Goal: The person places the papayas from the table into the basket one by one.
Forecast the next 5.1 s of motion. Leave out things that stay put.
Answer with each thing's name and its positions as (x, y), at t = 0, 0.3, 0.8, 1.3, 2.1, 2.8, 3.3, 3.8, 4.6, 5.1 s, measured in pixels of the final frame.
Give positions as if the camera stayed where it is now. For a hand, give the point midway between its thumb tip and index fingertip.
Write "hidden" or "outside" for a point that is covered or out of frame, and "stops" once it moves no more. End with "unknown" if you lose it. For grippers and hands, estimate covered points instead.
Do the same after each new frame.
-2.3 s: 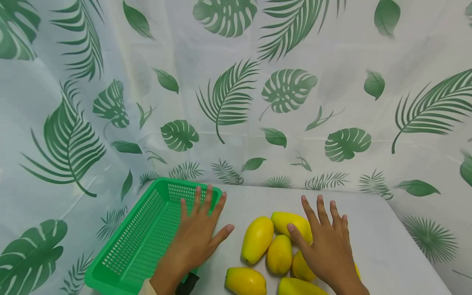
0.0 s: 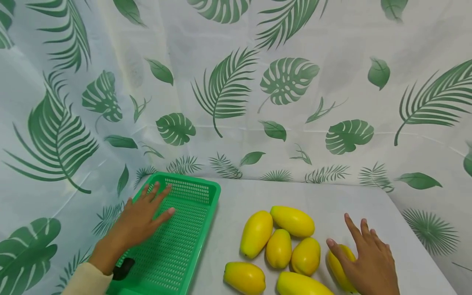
green plastic basket: (161, 236) (161, 236) (161, 236) (161, 236) (161, 236) (161, 236) (161, 236) (163, 232) (174, 236) (178, 236)
left hand: (181, 197) (171, 195) (160, 196) (151, 199) (143, 204) (144, 208) (143, 210) (143, 213) (149, 219) (151, 221)
right hand: (345, 224) (345, 226) (347, 231) (348, 236) (344, 243) (338, 250) stops

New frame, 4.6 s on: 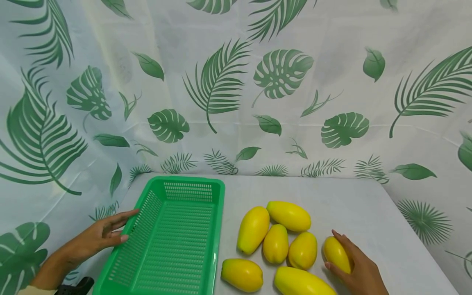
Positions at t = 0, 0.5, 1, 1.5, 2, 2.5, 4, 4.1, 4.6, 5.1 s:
small yellow papaya: (337, 256) (337, 256) (336, 256) (335, 250) (330, 245) (318, 236) (269, 222) (267, 222) (255, 221) (243, 220)
right hand: (333, 244) (334, 243) (333, 244) (332, 240) (328, 234) (315, 225) (269, 215) (267, 215) (255, 216) (243, 214)

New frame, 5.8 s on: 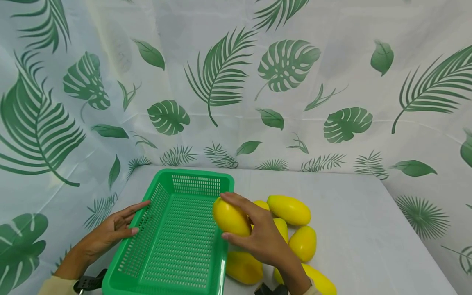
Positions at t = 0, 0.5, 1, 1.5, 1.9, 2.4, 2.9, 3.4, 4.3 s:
small yellow papaya: (232, 218) (224, 220) (217, 220) (209, 221) (204, 222) (201, 223) (194, 232) (198, 267) (198, 267)
right hand: (230, 212) (222, 214) (214, 217) (206, 217) (202, 218) (200, 220) (206, 217) (213, 214) (231, 223)

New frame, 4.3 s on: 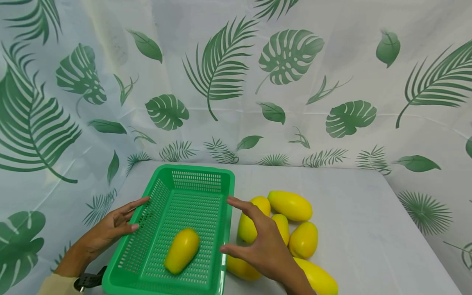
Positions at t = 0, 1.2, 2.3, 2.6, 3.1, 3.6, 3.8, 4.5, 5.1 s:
large yellow papaya: (313, 278) (313, 278) (313, 278) (313, 278) (313, 278) (313, 278) (313, 278) (309, 273) (301, 273)
right hand: (231, 221) (270, 237) (292, 246) (295, 248) (301, 253) (310, 255) (311, 259) (305, 268) (298, 271)

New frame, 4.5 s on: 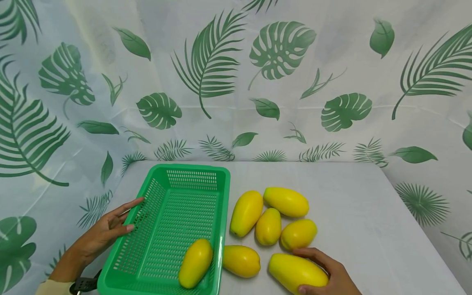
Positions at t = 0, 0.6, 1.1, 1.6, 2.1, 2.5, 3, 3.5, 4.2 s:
large yellow papaya: (298, 274) (292, 274) (288, 273) (290, 275) (286, 273) (285, 274) (277, 270) (267, 266) (254, 262)
right hand: (302, 264) (295, 267) (292, 266) (293, 267) (291, 266) (289, 266) (282, 262) (273, 260) (261, 260)

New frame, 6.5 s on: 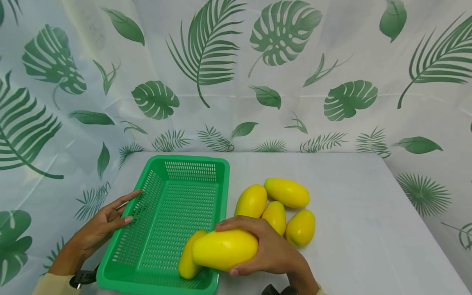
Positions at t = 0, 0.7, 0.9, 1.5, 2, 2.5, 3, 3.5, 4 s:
large yellow papaya: (225, 250) (215, 249) (212, 248) (206, 246) (203, 245) (201, 245) (196, 245) (171, 253) (158, 257)
right hand: (232, 247) (221, 247) (218, 247) (212, 245) (210, 244) (208, 245) (204, 246) (204, 242) (211, 240)

